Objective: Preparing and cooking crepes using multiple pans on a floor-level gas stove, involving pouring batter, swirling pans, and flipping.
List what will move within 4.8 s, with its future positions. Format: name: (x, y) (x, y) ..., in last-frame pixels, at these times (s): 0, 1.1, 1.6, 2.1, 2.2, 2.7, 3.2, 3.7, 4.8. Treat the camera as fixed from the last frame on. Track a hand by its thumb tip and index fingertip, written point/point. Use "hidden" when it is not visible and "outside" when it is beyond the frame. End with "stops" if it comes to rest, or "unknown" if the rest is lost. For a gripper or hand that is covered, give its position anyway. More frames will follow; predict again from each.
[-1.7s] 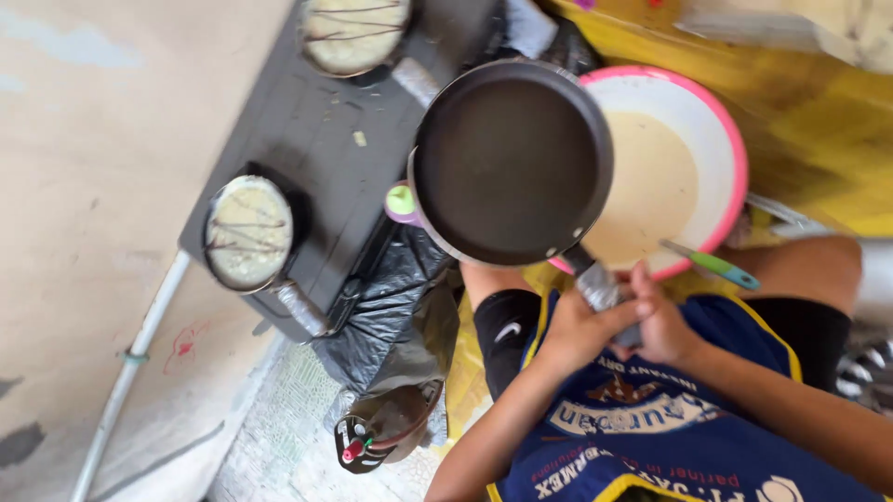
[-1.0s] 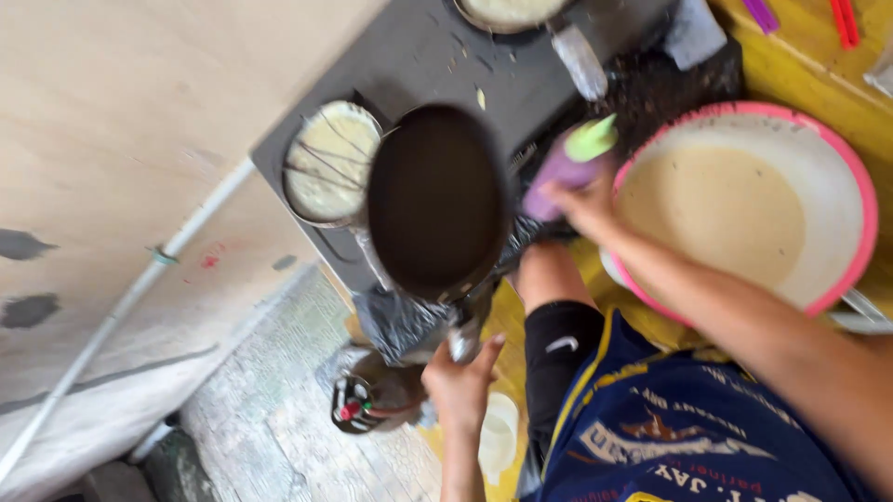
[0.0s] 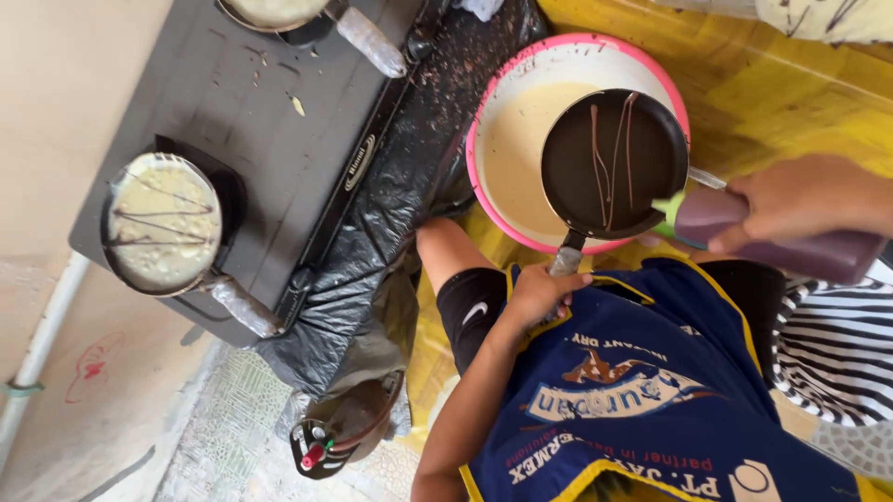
small black frying pan with wrapped handle: (614, 165) (549, 139) (557, 135) (592, 121) (579, 120) (576, 118) (666, 110) (690, 135) (630, 124)
purple squeeze bottle with green cap: (767, 234) (370, 186) stops
ladle with green handle: (705, 179) (649, 207) (712, 153) (693, 145) (702, 134) (697, 115) (715, 125) (722, 121) (703, 164)
left hand: (586, 279)/(571, 288) (525, 272)/(518, 285) (499, 236)/(475, 245) (537, 213)/(530, 234) (531, 211)/(526, 229) (556, 246)/(551, 246) (584, 198)/(579, 220) (589, 253)/(574, 262) (527, 227)/(499, 236)
right hand: (715, 249)/(746, 205) (677, 220)/(686, 221) (790, 184)/(794, 174) (763, 181)/(769, 160) (773, 176)/(779, 148) (771, 181)/(786, 133) (791, 189)/(803, 150) (784, 183)/(801, 145) (760, 212)/(769, 210)

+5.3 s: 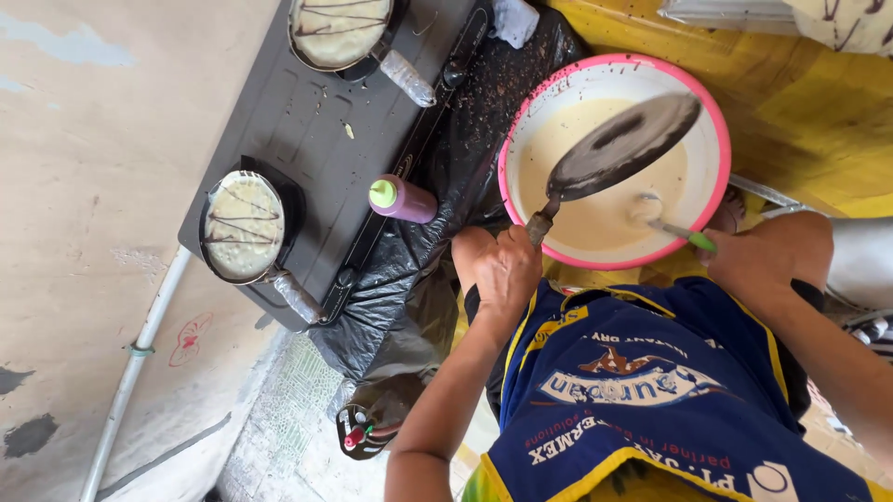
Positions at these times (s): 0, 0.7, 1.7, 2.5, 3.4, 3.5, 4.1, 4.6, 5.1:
small black frying pan with wrapped handle: (622, 146) (553, 143) (343, 0) outside stops
small black frying pan with wrapped handle: (340, 24) (340, 24) hidden outside outside outside outside outside outside
crepe with chocolate zigzag: (340, 22) (340, 22) hidden hidden outside outside outside outside outside
left hand: (531, 236)/(518, 243) (530, 245)/(515, 251) (396, 59)/(418, 76) (475, 207)/(534, 232) (747, 80)/(719, 49) (764, 42)/(735, 30) outside outside outside
right hand: (709, 258)/(709, 247) (612, 147)/(603, 122) unknown

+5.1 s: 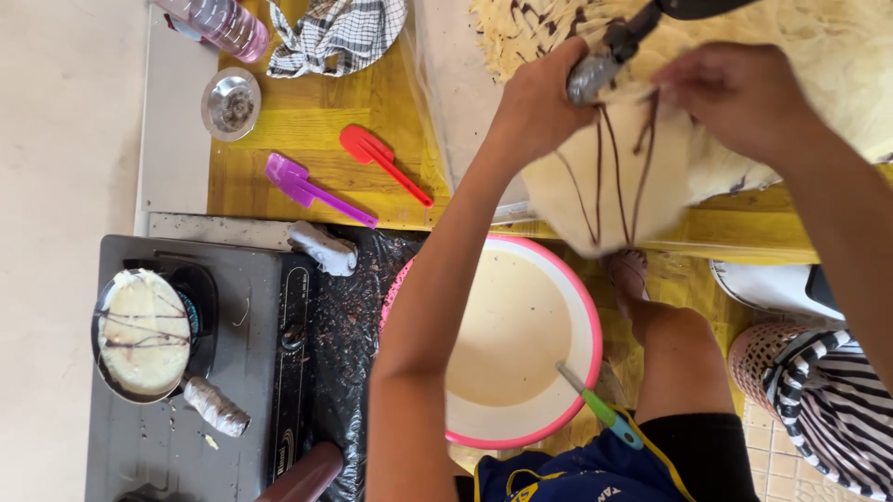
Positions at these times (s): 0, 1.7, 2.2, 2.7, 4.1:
small black frying pan with wrapped handle: (691, 6) hidden hidden outside (498, 413)
purple squeeze bottle with green cap: (304, 475) (304, 475) (304, 475) (304, 475) (612, 413)
crepe with chocolate zigzag: (611, 170) (605, 147) (603, 164) (604, 190) (604, 190)
right hand: (675, 97)/(668, 77) (660, 110)/(677, 114) (672, 135)/(679, 131) (705, 118)/(698, 118) (606, 442)/(597, 386)

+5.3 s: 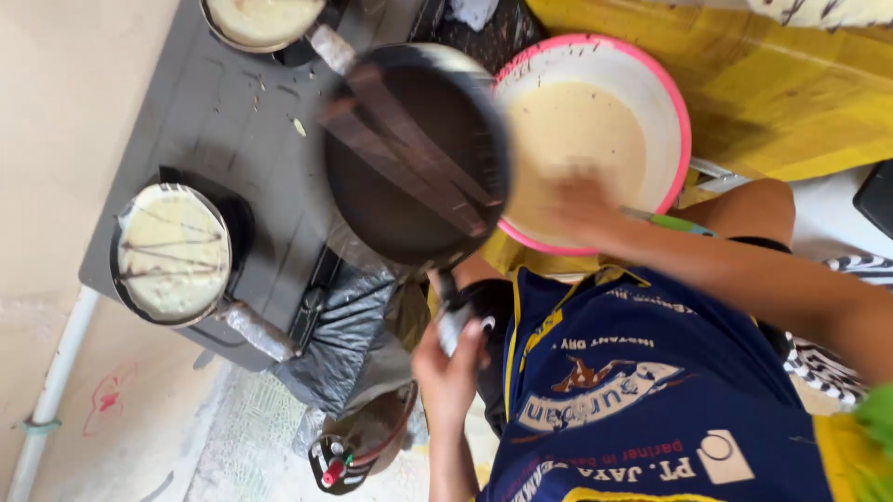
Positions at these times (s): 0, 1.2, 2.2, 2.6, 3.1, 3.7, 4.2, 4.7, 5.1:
small black frying pan with wrapped handle: (413, 156) (561, 131) (589, 86) (627, 140) (628, 123) (592, 133) (613, 115) (631, 106) (624, 111)
ladle with green handle: (659, 220) (668, 144) (666, 135) (687, 128) (748, 97) (717, 108) (764, 73) (764, 73) (667, 195)
left hand: (474, 328)/(470, 326) (518, 211)/(520, 233) (559, 194)/(572, 214) (583, 223)/(571, 244) (569, 238)/(563, 254) (537, 230)/(529, 248) (547, 228)/(544, 243) (557, 228)/(555, 240) (521, 219)/(500, 229)
right hand: (548, 213)/(554, 193) (756, 176)/(757, 141) (763, 180)/(767, 132) (775, 174)/(777, 145) (839, 158)/(858, 120) (788, 175)/(795, 129) (831, 158)/(849, 107) (832, 161)/(853, 107) (700, 219)/(705, 208)

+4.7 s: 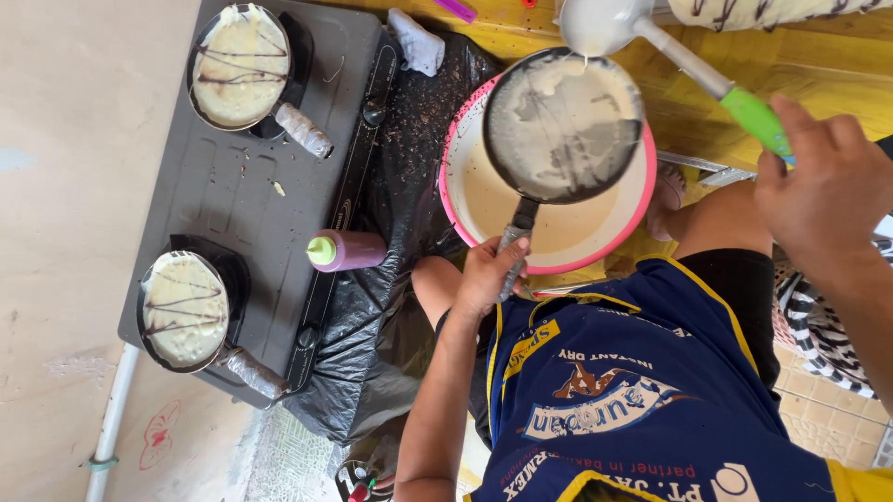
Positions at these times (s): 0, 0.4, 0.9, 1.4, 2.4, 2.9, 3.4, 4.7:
small black frying pan with wrapped handle: (562, 125) (548, 134) (526, 166) (454, 220) (167, 326) (196, 306) stops
small black frying pan with wrapped handle: (184, 311) (184, 311) (184, 311) (184, 311) (403, 121) outside outside (355, 279)
purple squeeze bottle with green cap: (347, 250) (347, 250) (347, 250) (347, 250) (347, 250) (347, 250) (347, 250) (406, 202)
ladle with green handle: (698, 72) (636, 195) (629, 220) (616, 228) stops
crepe with chocolate zigzag: (184, 311) (184, 311) (184, 311) (184, 311) (396, 126) outside (709, 12) (709, 12)
left hand: (523, 243)/(526, 253) (487, 239)/(466, 250) (479, 257)/(478, 256) (431, 305)/(410, 297) (245, 361)/(265, 352) unknown
right hand: (780, 147)/(785, 95) (671, 215)/(676, 204) (642, 236)/(651, 231) (400, 336)/(399, 314) (528, 215)/(487, 205) (756, 146)/(757, 134) (817, 53)/outside (395, 214)/(393, 182)

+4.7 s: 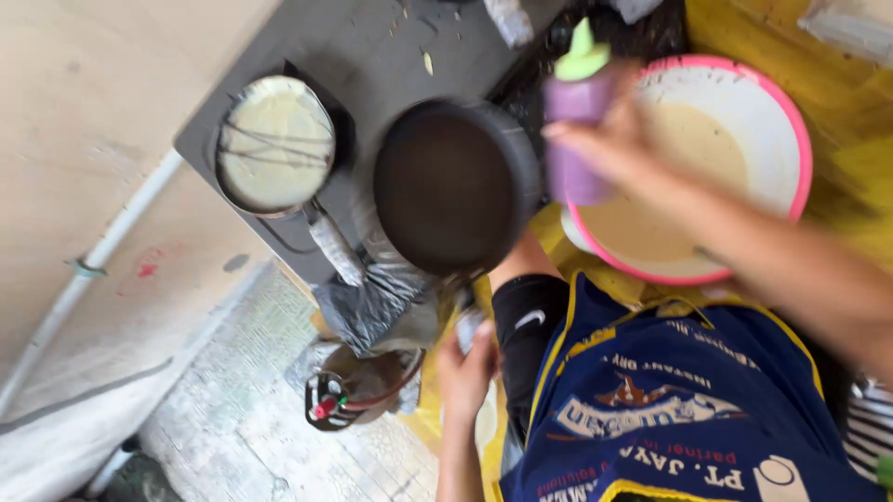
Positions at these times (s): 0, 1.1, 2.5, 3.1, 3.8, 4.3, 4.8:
small black frying pan with wrapped handle: (453, 187) (718, 182) (624, 161) (642, 150) (623, 139) (677, 81) (717, 186)
purple squeeze bottle with green cap: (579, 125) outside (551, 138) stops
ladle with green handle: (709, 255) (709, 255) (794, 199) (813, 201) (845, 134) (851, 172) (833, 204)
left hand: (484, 328)/(489, 336) (650, 281)/(640, 300) (601, 251)/(586, 270) (612, 205)/(598, 234) (588, 221)/(597, 248) (664, 213)/(669, 235) (694, 213)/(668, 247)
right hand: (559, 133)/(573, 96) (843, 218)/outside (849, 224)/(853, 227) outside outside outside outside

